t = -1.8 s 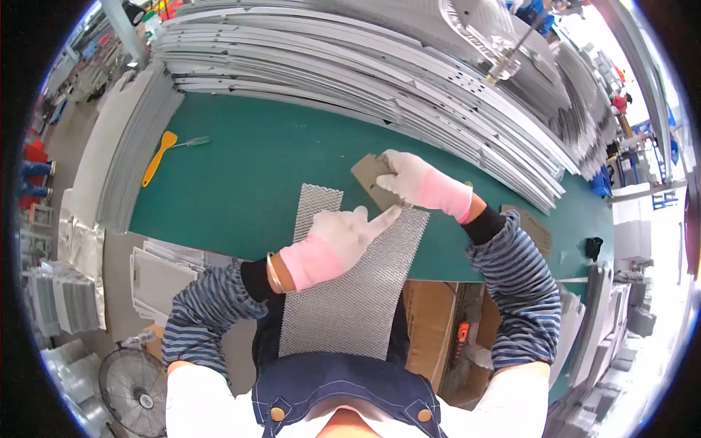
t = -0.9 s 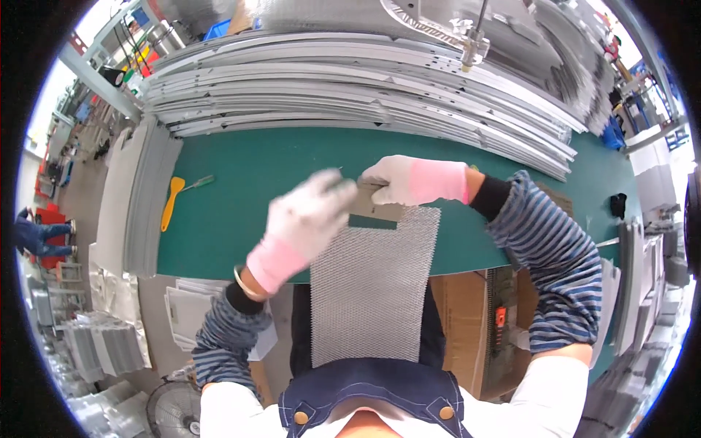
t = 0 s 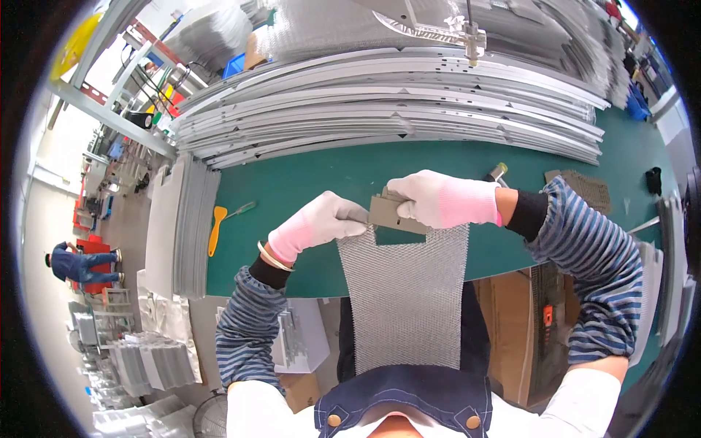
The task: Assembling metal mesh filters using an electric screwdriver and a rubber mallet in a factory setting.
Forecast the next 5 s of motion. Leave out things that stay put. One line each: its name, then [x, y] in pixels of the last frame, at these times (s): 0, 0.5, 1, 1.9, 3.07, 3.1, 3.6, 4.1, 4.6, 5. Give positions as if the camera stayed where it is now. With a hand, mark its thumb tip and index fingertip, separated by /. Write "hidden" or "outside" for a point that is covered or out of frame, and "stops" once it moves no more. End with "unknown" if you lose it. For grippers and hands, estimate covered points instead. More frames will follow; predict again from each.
silver metal mesh filter sheet: [406, 293] [411, 297] [393, 294] [382, 308] [371, 347] [373, 346] [388, 370] [396, 382] [397, 359] [405, 334]
tan metal latch plate: [394, 215] [407, 238] [410, 231] [415, 235] [414, 293] [416, 294] [407, 317] [406, 329] [443, 284] [468, 244]
aluminium frame strip: hidden hidden hidden [456, 112] [311, 269] [312, 268] [337, 295] [342, 299] [329, 238] [377, 199]
left hand: [360, 231]/[367, 227] [371, 217]/[372, 176] [367, 220]/[378, 218] [358, 238]/[357, 202] [328, 283]/[332, 254] [332, 287]/[337, 259] [310, 314]/[300, 278] [295, 304]/[307, 265] [338, 323]/[313, 301] [394, 232]/[385, 230]
right hand: [405, 210]/[395, 207] [418, 257]/[409, 240] [412, 255]/[410, 230] [508, 141]/[498, 118] [501, 278]/[484, 264] [508, 286]/[485, 271] [515, 301]/[497, 280] [512, 330]/[495, 290] [443, 281]/[429, 239] [461, 235]/[447, 190]

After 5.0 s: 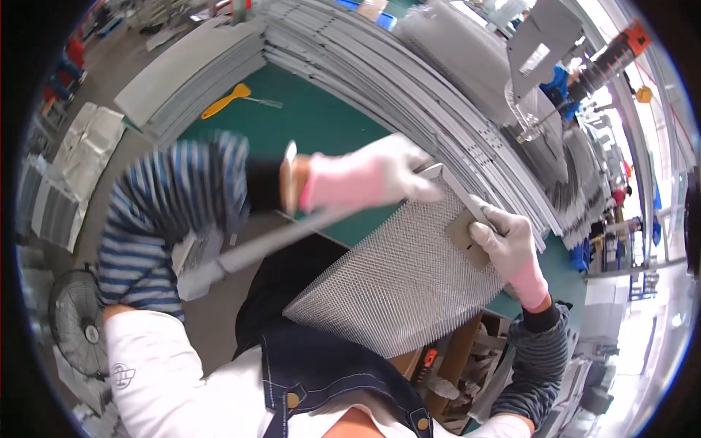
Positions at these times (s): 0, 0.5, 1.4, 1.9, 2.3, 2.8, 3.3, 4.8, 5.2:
silver metal mesh filter sheet: [405, 274] [389, 265] [406, 164] [364, 281] [342, 294] [365, 305] [373, 311] [356, 283] [389, 309]
tan metal latch plate: [467, 238] [430, 215] [467, 42] [290, 237] [259, 256] hidden hidden [448, 301] [456, 344]
aluminium frame strip: [433, 173] [388, 163] [502, 190] [374, 219] [409, 261] [425, 276] [437, 291] [420, 241] [408, 270]
left hand: [435, 198]/[421, 195] [356, 220]/[363, 213] [308, 110]/[298, 106] [264, 322]/[269, 319] [387, 269]/[383, 253] [413, 285]/[397, 267] [426, 298]/[404, 277] [381, 255]/[366, 245] [341, 260]/[332, 246]
right hand: [472, 227]/[470, 200] [433, 204]/[433, 196] [422, 280]/[413, 272] [442, 292]/[440, 280] [423, 299]/[420, 286] [440, 294]/[436, 285] [447, 315]/[438, 285] [389, 355]/[379, 330] [445, 298]/[453, 294]

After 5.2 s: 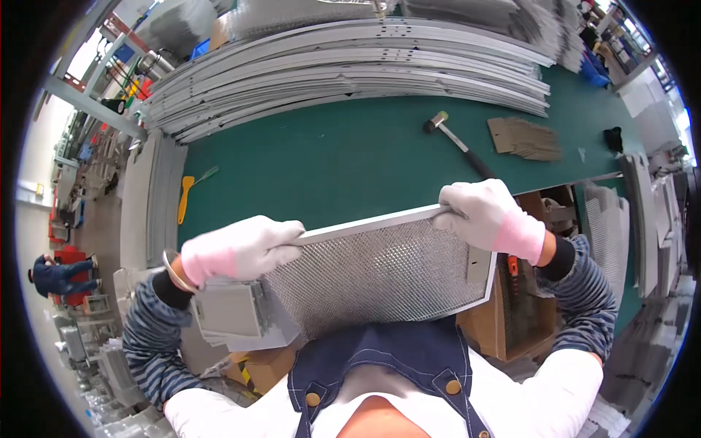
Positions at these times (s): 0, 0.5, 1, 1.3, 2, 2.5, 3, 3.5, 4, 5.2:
silver metal mesh filter sheet: [378, 272] [345, 289] [343, 287] [335, 289] [347, 246] [455, 89] [312, 222] [312, 258] [327, 246] [373, 206]
tan metal latch plate: [478, 264] [442, 250] [433, 255] [404, 261] [425, 208] [388, 258] [337, 320] hidden hidden [355, 302]
aluminium frame strip: [372, 223] [302, 250] [294, 240] [291, 252] [334, 197] [458, 24] [228, 169] [338, 168] [347, 153] [384, 125]
left hand: [302, 260]/[293, 253] [278, 283]/[277, 275] [291, 256]/[294, 245] [270, 283]/[277, 254] [253, 246]/[262, 232] [356, 118]/[319, 102] [255, 192]/[245, 181] [303, 209]/[344, 156] [323, 185]/[319, 171] [284, 263]/[275, 247]
right hand: [437, 221]/[447, 209] [340, 250]/[344, 232] [303, 253]/[317, 243] [310, 272]/[324, 251] [398, 277]/[373, 261] [421, 140]/[421, 130] [357, 125]/[357, 128] [355, 188]/[349, 160] [374, 184]/[391, 126] [461, 135]/[446, 128]

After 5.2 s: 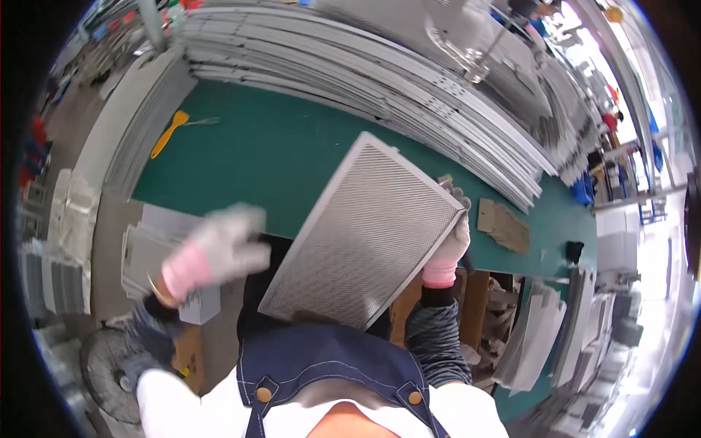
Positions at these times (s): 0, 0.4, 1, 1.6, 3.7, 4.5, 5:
silver metal mesh filter sheet: [365, 235] [342, 100] [295, 104] [319, 98] [313, 88] [309, 90] [311, 96]
tan metal latch plate: [312, 318] [226, 82] [246, 71] [280, 57] [272, 53] [263, 59] [265, 60]
aluminium frame strip: [411, 170] [357, 47] [289, 80] [324, 69] [322, 65] [319, 59] [326, 54]
rubber mallet with black handle: [467, 258] [467, 258] [451, 193] [465, 163] [450, 214] stops
orange electric screwdriver with screw feeder: [493, 20] [493, 20] [493, 20] [493, 20] [528, 18] [473, 31] [529, 81]
left hand: [265, 257]/[262, 236] [200, 93]/[204, 88] [391, 182]/[392, 135] [403, 159]/[399, 142] [408, 165]/[401, 148] [418, 171]/[422, 144] [421, 177]/[406, 162]
right hand: [470, 211]/[462, 200] [508, 157]/[500, 152] [445, 197]/[445, 185] [457, 174]/[454, 157] unknown

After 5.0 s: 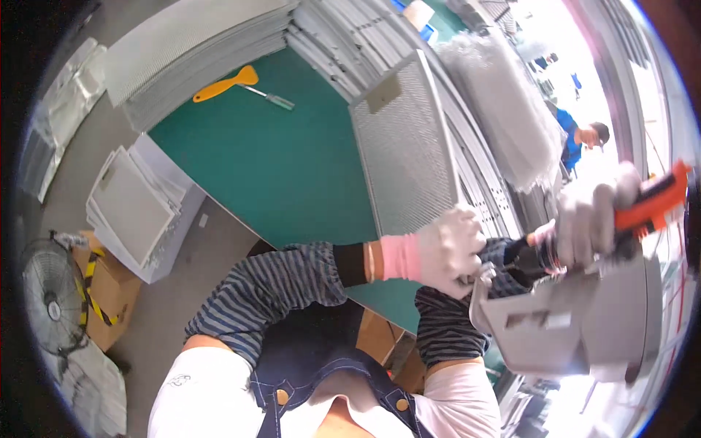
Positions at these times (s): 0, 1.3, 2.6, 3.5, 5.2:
silver metal mesh filter sheet: [405, 159] [311, 255] [390, 308] [340, 316] [325, 186]
tan metal latch plate: [383, 94] [346, 190] hidden hidden [275, 73]
aluminium frame strip: [441, 131] [360, 272] [425, 302] hidden [383, 183]
orange electric screwdriver with screw feeder: [580, 274] [621, 194] [556, 277] [529, 313] [641, 202]
left hand: [463, 280]/[459, 264] [341, 195]/[340, 165] [392, 296]/[402, 280] [388, 284]/[389, 279] [227, 129]/[259, 112]
right hand: [606, 172]/[578, 139] [657, 177]/[649, 180] [604, 236]/[610, 212] [562, 235]/[568, 211] [480, 246]/[541, 191]

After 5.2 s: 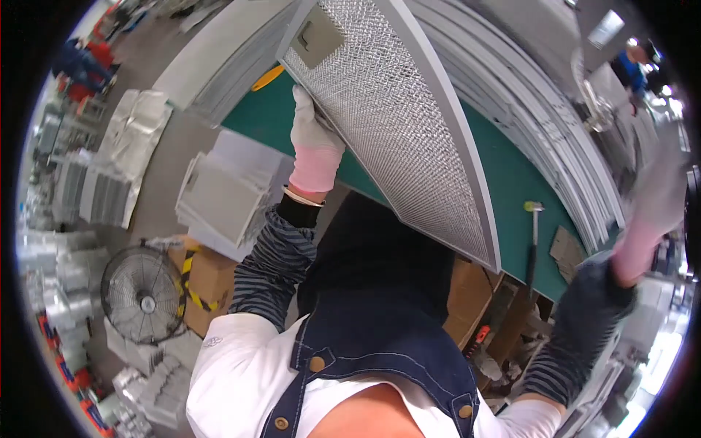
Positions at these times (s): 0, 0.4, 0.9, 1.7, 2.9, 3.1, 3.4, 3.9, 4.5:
silver metal mesh filter sheet: [400, 126] [436, 126] [461, 94] [207, 200] [209, 176] stops
tan metal latch plate: [317, 37] [375, 28] outside [162, 183] hidden hidden hidden hidden hidden
aluminium frame strip: [451, 109] [449, 105] [569, 80] [226, 175] [222, 138] stops
orange electric screwdriver with screw feeder: [613, 44] [613, 44] [613, 44] [613, 44] [615, 102] [614, 98] [613, 94] [605, 100] [594, 90]
left hand: [291, 90]/[317, 73] [398, 103]/[391, 90] [367, 144]/[390, 142] [197, 242]/[196, 232] [580, 87]/[577, 88] [593, 100]/[576, 89] [598, 98]/[574, 83] [597, 92]/[569, 87] [587, 84]/[564, 81]
right hand: [535, 121]/[579, 58] [491, 248]/[497, 208] [526, 200]/[515, 192] unknown

